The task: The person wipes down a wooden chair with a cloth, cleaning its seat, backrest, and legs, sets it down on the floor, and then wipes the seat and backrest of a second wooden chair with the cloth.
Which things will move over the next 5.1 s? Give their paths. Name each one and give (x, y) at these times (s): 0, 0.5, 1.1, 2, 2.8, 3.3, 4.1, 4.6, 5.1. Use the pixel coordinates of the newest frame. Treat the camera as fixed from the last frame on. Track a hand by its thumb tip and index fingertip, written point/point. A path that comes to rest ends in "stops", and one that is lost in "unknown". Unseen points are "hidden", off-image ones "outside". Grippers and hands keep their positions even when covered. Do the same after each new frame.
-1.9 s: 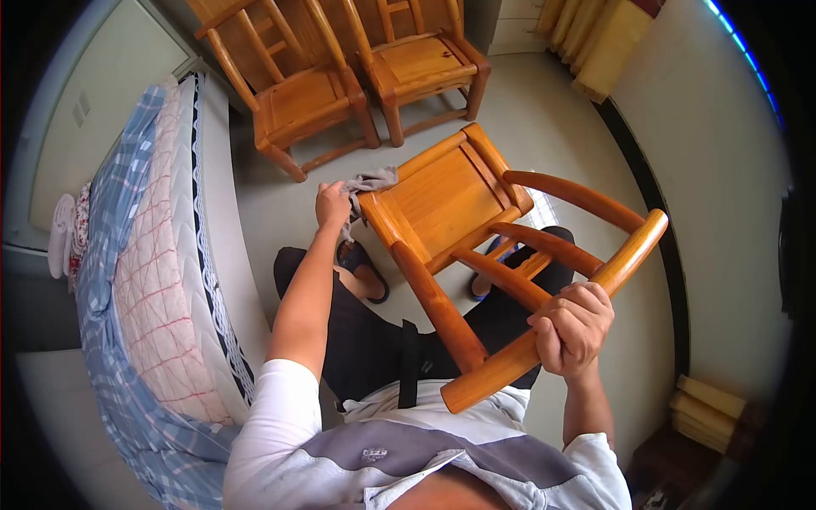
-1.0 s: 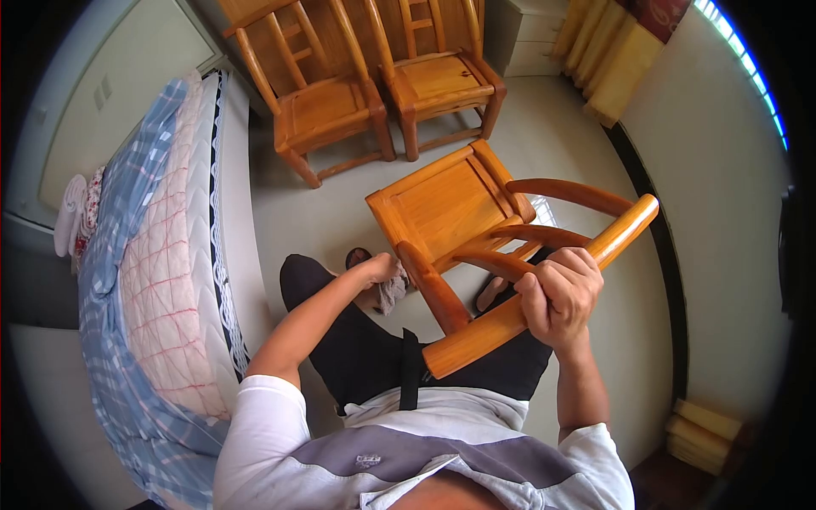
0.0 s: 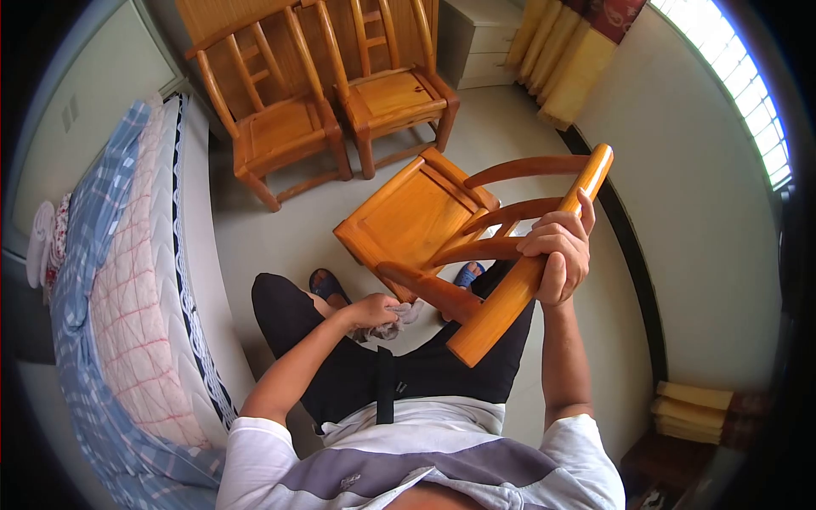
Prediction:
wooden chair: (465, 236) (484, 240) (485, 240) (480, 242) (497, 242) (495, 245) (486, 248) (476, 248) (472, 245)
grey cloth: (393, 320) (398, 319) (362, 248) (396, 258) (474, 284) (491, 275) (443, 286) (476, 297) (428, 284)
left hand: (393, 321)/(399, 318) (395, 314)/(398, 307) (368, 251)/(363, 234) (430, 245)/(423, 240) (473, 269)/(468, 281) (506, 289)/(496, 294) (442, 312)/(446, 275) (500, 341)/(511, 321) (440, 298)/(436, 284)
right hand: (555, 247)/(533, 252) (588, 261)/(563, 260) (519, 349)/(527, 328) (516, 350)/(515, 351) (515, 358)/(517, 350) (537, 377)/(519, 345) (535, 369)/(522, 340) stops

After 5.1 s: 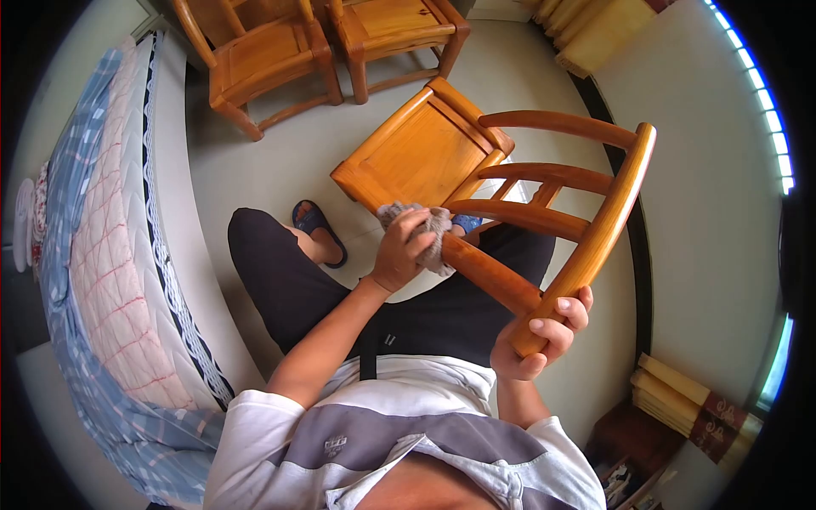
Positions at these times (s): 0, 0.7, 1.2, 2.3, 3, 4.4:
wooden chair: (485, 198) (487, 206) (489, 197) (506, 208) (501, 204) (499, 204)
grey cloth: (423, 231) (510, 293) (464, 259) (392, 223) (511, 294) (411, 218)
left hand: (436, 247)/(433, 232) (528, 311)/(546, 287) (464, 263)/(469, 235) (396, 229)/(387, 207) (509, 305)/(522, 277) (405, 220)/(406, 200)
right hand: (543, 360)/(534, 326) (557, 365)/(538, 320) (564, 339)/(538, 324) stops

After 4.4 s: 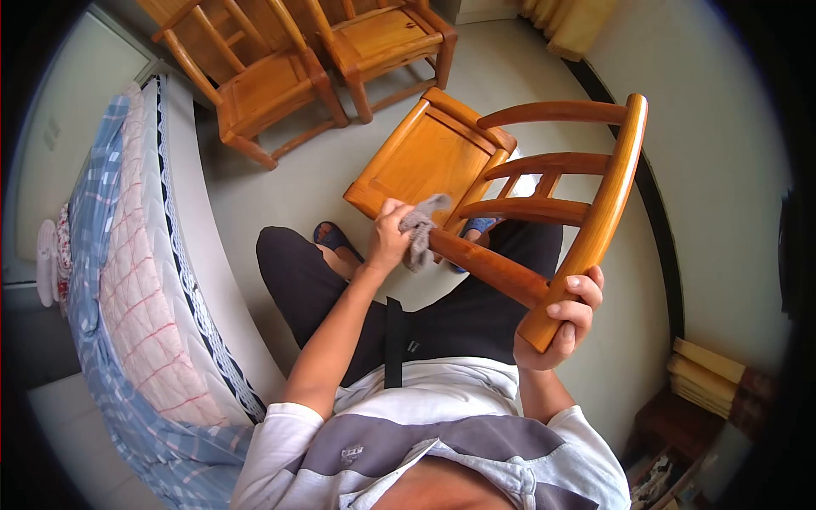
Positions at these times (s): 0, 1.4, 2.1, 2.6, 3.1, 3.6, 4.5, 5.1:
wooden chair: (491, 199) (493, 201) (511, 195) (521, 194) (525, 189) (523, 190) (505, 189) (505, 194)
grey cloth: (421, 227) (421, 219) (557, 219) (508, 209) (561, 209) (493, 200) (430, 200) (428, 200)
left hand: (416, 229)/(414, 210) (408, 227)/(409, 214) (548, 219)/(575, 189) (510, 219)/(513, 185) (566, 227)/(571, 188) (495, 219)/(496, 180) (404, 193)/(410, 185) (410, 200)/(422, 187)
right hand: (572, 327)/(548, 311) (621, 105)/(613, 86) (607, 103)/(597, 100) (606, 101)/(596, 100) (610, 103)/(598, 102) stops

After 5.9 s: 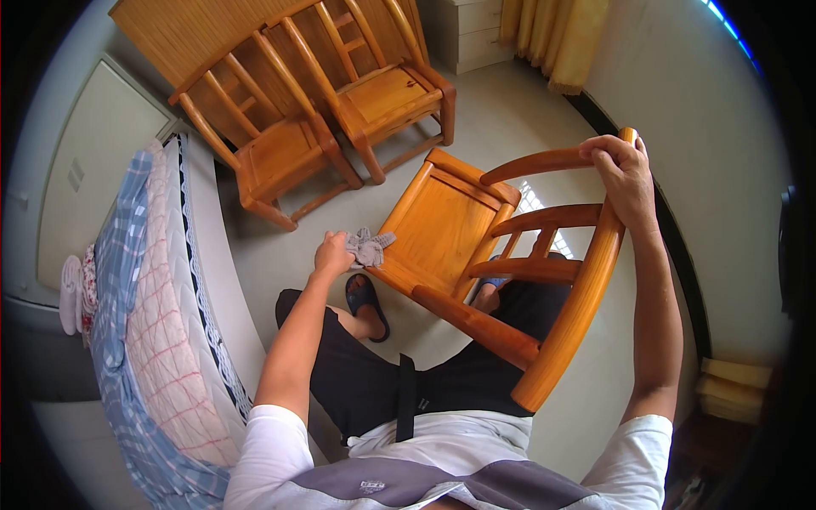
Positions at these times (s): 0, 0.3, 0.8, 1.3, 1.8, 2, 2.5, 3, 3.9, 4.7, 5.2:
wooden chair: (500, 258) (499, 259) (498, 259) (500, 255) (500, 254) (500, 257) (505, 242) (501, 221) (505, 252) (507, 247) (501, 252)
grey cloth: (367, 246) (404, 261) (378, 261) (383, 246) (404, 227) (385, 245) (409, 213) (430, 164) (408, 216) (426, 211) (432, 231)
left hand: (348, 254)/(347, 240) (396, 275)/(397, 258) (359, 268)/(366, 250) (371, 247)/(371, 235) (390, 238)/(382, 216) (376, 260)/(365, 235) (398, 224)/(387, 204) (425, 171)/(408, 159) (399, 231)/(387, 206) (446, 219)/(453, 202) (448, 262)/(464, 251)

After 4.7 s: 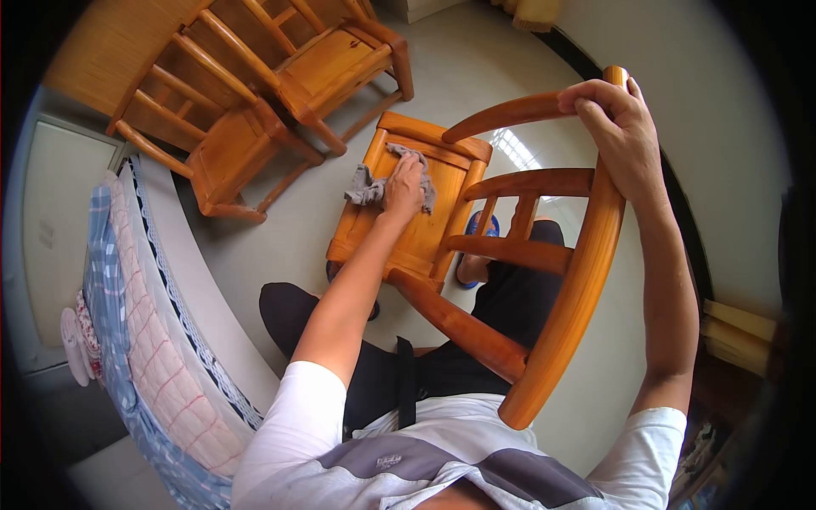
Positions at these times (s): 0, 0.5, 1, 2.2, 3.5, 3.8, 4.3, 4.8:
wooden chair: (477, 232) (471, 237) (466, 236) (469, 231) (476, 241) (472, 245) (478, 242) (468, 213)
grey cloth: (389, 182) (398, 205) (389, 196) (385, 185) (401, 217) (394, 238) (334, 209) (433, 130)
left hand: (413, 187)/(417, 168) (421, 236)/(436, 222) (410, 211)/(411, 180) (418, 188)/(416, 152) (412, 248)/(437, 232) (394, 263)/(414, 268) (327, 212)/(328, 197) (418, 141)/(430, 118)

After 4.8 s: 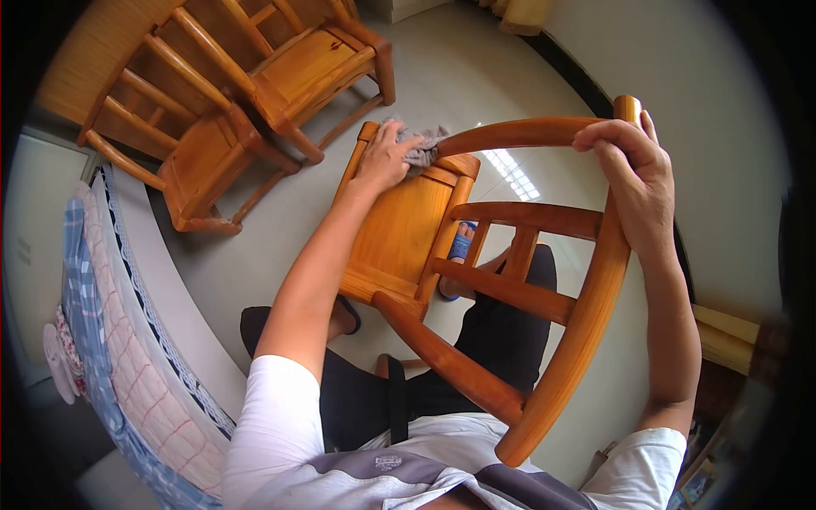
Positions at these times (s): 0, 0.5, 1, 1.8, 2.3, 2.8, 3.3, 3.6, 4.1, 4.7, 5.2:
wooden chair: (467, 255) (470, 251) (485, 257) (483, 272) (477, 280) (475, 282) (476, 281) (479, 282) (471, 280) stops
grey cloth: (420, 144) (368, 133) (425, 160) (449, 190) (442, 216) (427, 257) (416, 236) (427, 233) (421, 297) (384, 260) (380, 344)
left hand: (404, 155)/(417, 131) (363, 132)/(350, 120) (426, 174)/(424, 152) (462, 196)/(474, 190) (432, 242)/(443, 233) (424, 257)/(444, 247) (438, 238)/(454, 235) (417, 232)/(431, 224) (411, 288)/(429, 289) (371, 254)/(380, 248) (381, 338)/(378, 329)
right hand: (605, 144)/(586, 146) (605, 148)/(585, 149) (606, 146)/(585, 148) (602, 146)/(581, 142) (600, 142)/(578, 133) (596, 140)/(576, 128) (599, 136)/(577, 132) (600, 142)/(577, 132) (601, 141)/(579, 131) (604, 140)/(580, 126) (606, 138)/(583, 124)

